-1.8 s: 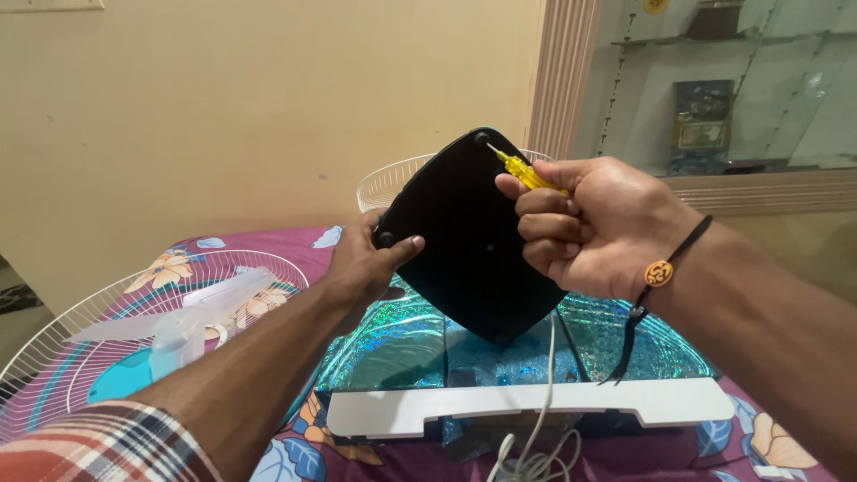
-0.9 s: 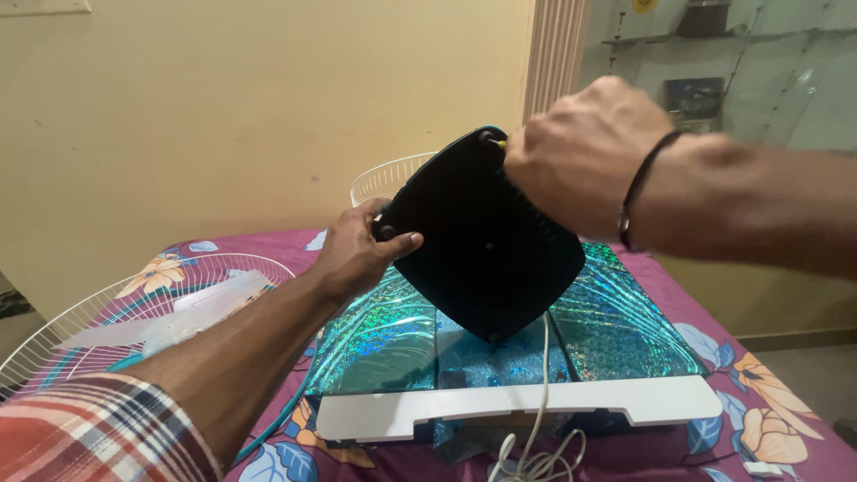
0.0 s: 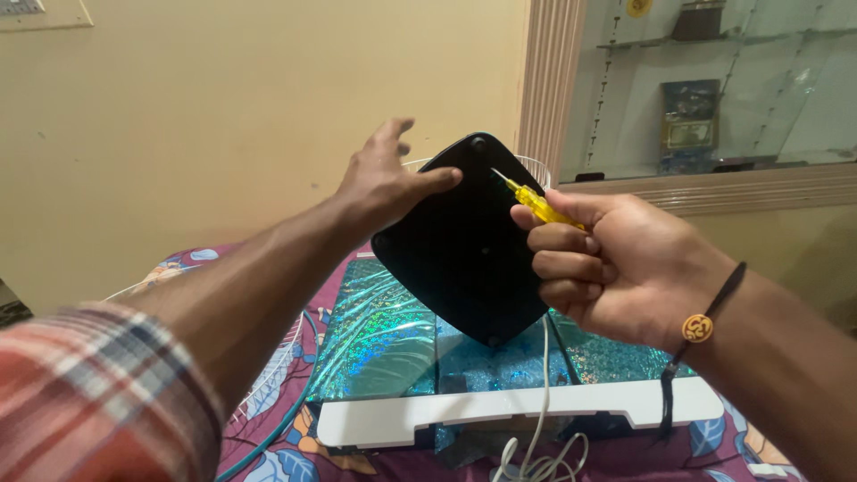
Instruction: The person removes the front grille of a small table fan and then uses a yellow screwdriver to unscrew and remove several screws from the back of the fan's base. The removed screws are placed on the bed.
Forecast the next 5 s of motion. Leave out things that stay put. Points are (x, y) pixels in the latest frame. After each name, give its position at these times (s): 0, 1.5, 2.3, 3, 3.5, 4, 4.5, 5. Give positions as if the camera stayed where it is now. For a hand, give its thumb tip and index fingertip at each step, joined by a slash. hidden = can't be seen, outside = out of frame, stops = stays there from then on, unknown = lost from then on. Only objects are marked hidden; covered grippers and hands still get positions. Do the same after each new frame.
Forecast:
yellow screwdriver: (534, 204) (518, 182) (516, 176) (514, 179) (514, 179) (512, 174) (507, 166) (528, 170)
left hand: (455, 183)/(402, 122) (472, 185)/(457, 146) (471, 187)/(455, 147) (470, 186)/(455, 150) (469, 186)/(453, 152) (468, 187)/(451, 148) (472, 187)/(459, 151) (465, 148)/(452, 154)
right hand: (552, 191)/(523, 215) (535, 172)/(506, 191) (531, 167)/(500, 190) (532, 169)/(498, 192) (538, 173)/(500, 196) (533, 166)/(506, 193) (537, 189)/(552, 196) (550, 175)/(533, 206)

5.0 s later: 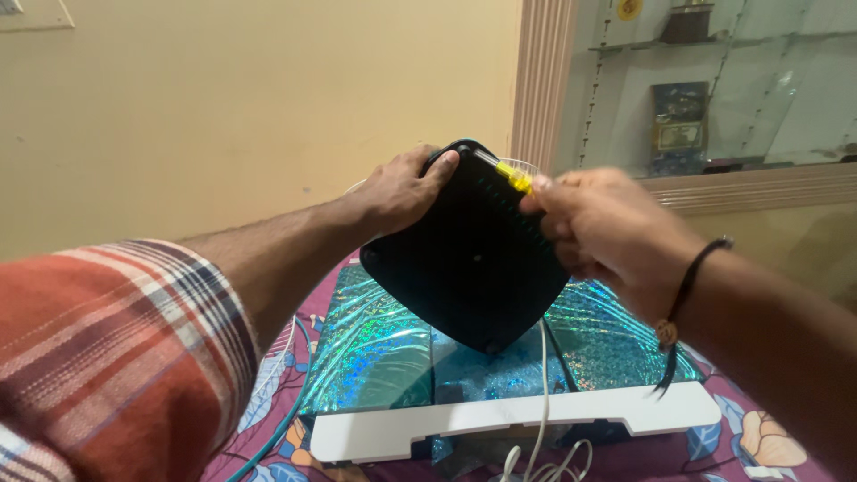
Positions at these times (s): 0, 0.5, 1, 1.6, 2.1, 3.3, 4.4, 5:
yellow screwdriver: (518, 178) (514, 190) (508, 191) (505, 192) (501, 172) (554, 170) (500, 191) (502, 187)
right hand: (539, 183)/(523, 214) (536, 189)/(506, 203) (529, 187)/(498, 205) (523, 188)/(494, 213) (516, 166)/(507, 200) (572, 165)/(552, 199) (524, 186)/(491, 206) (527, 180)/(495, 205)

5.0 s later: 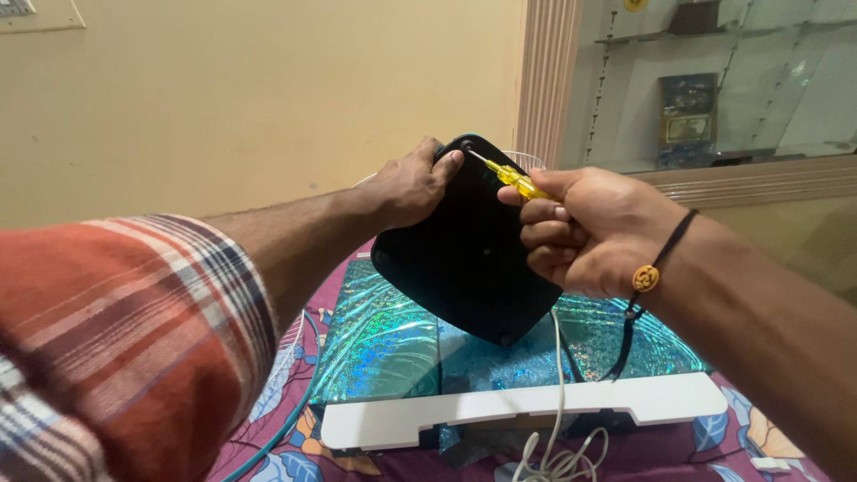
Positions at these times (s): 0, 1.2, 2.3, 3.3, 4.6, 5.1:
yellow screwdriver: (516, 179) (511, 159) (518, 193) (513, 193) (484, 157) (530, 147)
left hand: (458, 153)/(438, 158) (461, 153)/(441, 161) (473, 142)/(464, 144) (467, 145)/(460, 148) (451, 177)/(457, 148) (457, 165)/(460, 145)
right hand: (540, 172)/(509, 197) (533, 172)/(551, 158) (541, 190)/(516, 206) (532, 187)/(504, 203) (515, 170)/(529, 153) (543, 149)/(554, 170)

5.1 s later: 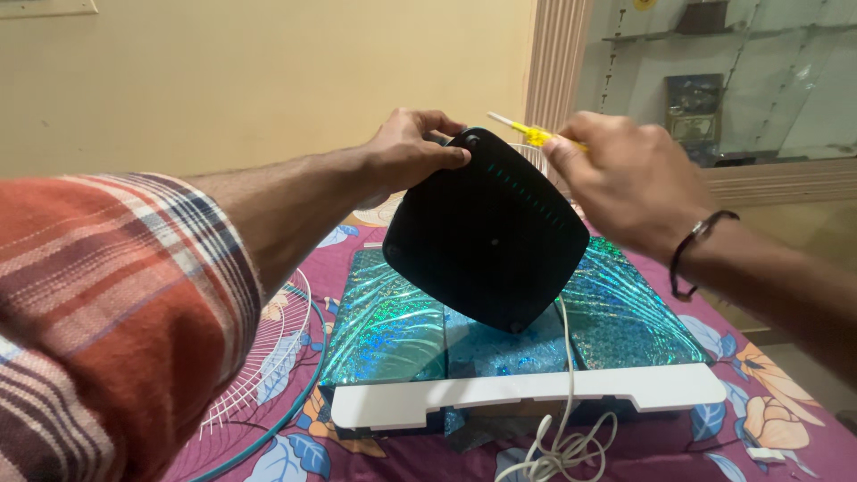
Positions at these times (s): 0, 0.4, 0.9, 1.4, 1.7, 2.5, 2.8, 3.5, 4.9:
yellow screwdriver: (538, 138) (533, 193) (513, 186) (509, 186) (512, 183) (498, 154) (541, 155) (648, 298) (614, 327)
left hand: (465, 157)/(467, 138) (465, 130)/(466, 145) (470, 135)/(464, 141) (467, 135)/(464, 142) (464, 139)/(465, 140) (459, 144)/(462, 143) (457, 144)/(463, 143) (461, 221)/(457, 187) (468, 227)/(477, 219)
right hand: (552, 140)/(561, 161) (553, 189)/(539, 204) (531, 184)/(505, 201) (528, 179)/(498, 199) (528, 177)/(503, 206) (514, 161)/(539, 155) (558, 163)/(568, 173) (654, 316)/(650, 317) (612, 333)/(630, 327)

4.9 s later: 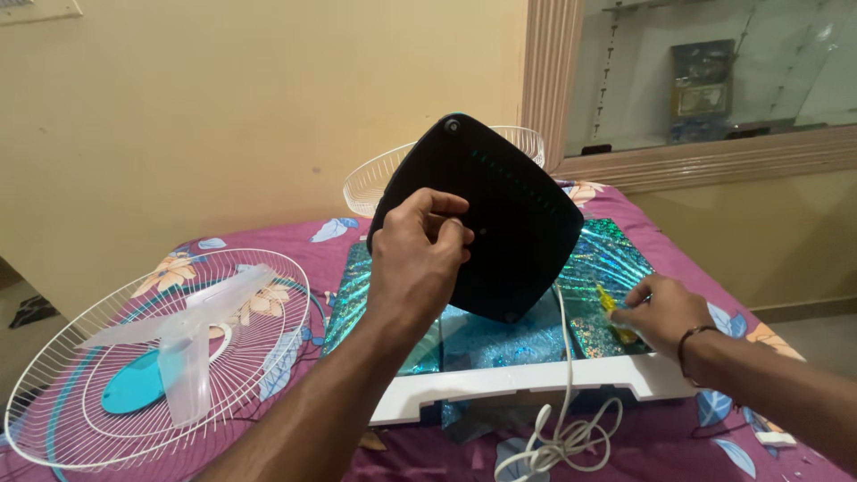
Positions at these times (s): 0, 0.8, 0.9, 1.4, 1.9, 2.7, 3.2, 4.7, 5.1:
small black rubber foot: (451, 126) (451, 126) (451, 126) (451, 126) (451, 126) (451, 126) hidden (447, 123) (470, 125)
left hand: (454, 219)/(464, 210) (480, 196)/(489, 184) (486, 183)/(495, 171) (472, 169)/(481, 154) (385, 157)/(399, 140) (424, 132)/(421, 99) (446, 123)/(458, 119) (433, 132)/(447, 127) (434, 133)/(446, 129)
right hand: (615, 320)/(634, 313) (653, 285)/(656, 286) (659, 273)/(659, 273) (653, 236)/(649, 235) (603, 181)/(606, 176) (499, 136)/(506, 125) (457, 121)/(491, 136) (458, 143)/(459, 111) (463, 153)/(465, 138)

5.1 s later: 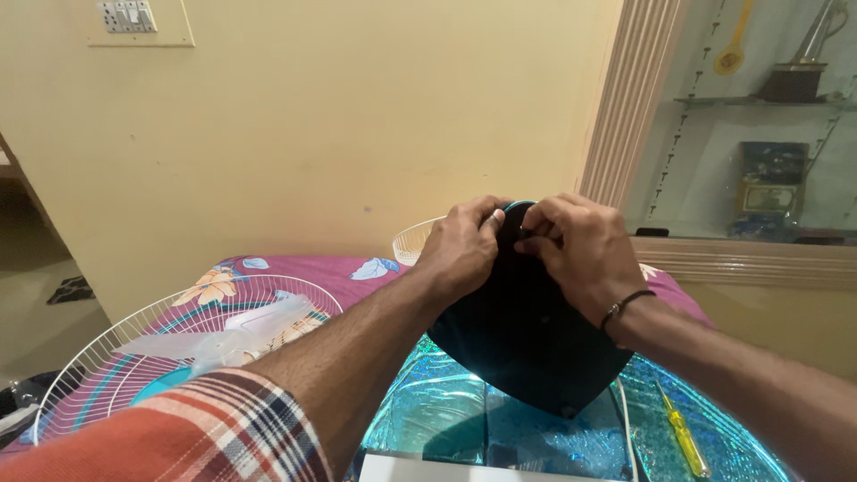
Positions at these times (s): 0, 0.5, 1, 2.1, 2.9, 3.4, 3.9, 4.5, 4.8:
small black rubber foot: (547, 218) (575, 223) (652, 262) (792, 258) (785, 245) (782, 273) (776, 336) hidden hidden
small silver screw: hidden hidden hidden hidden hidden (831, 280) outside outside outside
left hand: (499, 210)/(510, 206) (493, 216)/(493, 202) (565, 228)/(562, 208) (737, 248)/(742, 260) (736, 235)/(737, 254) (729, 260)/(727, 266) (738, 324)/(748, 322) outside/(831, 463) outside
right hand: (527, 237)/(531, 221) (566, 234)/(575, 228) (641, 267)/(641, 266) (765, 259)/(776, 245) (756, 246)/(747, 249) (819, 278)/(801, 277) outside outside outside

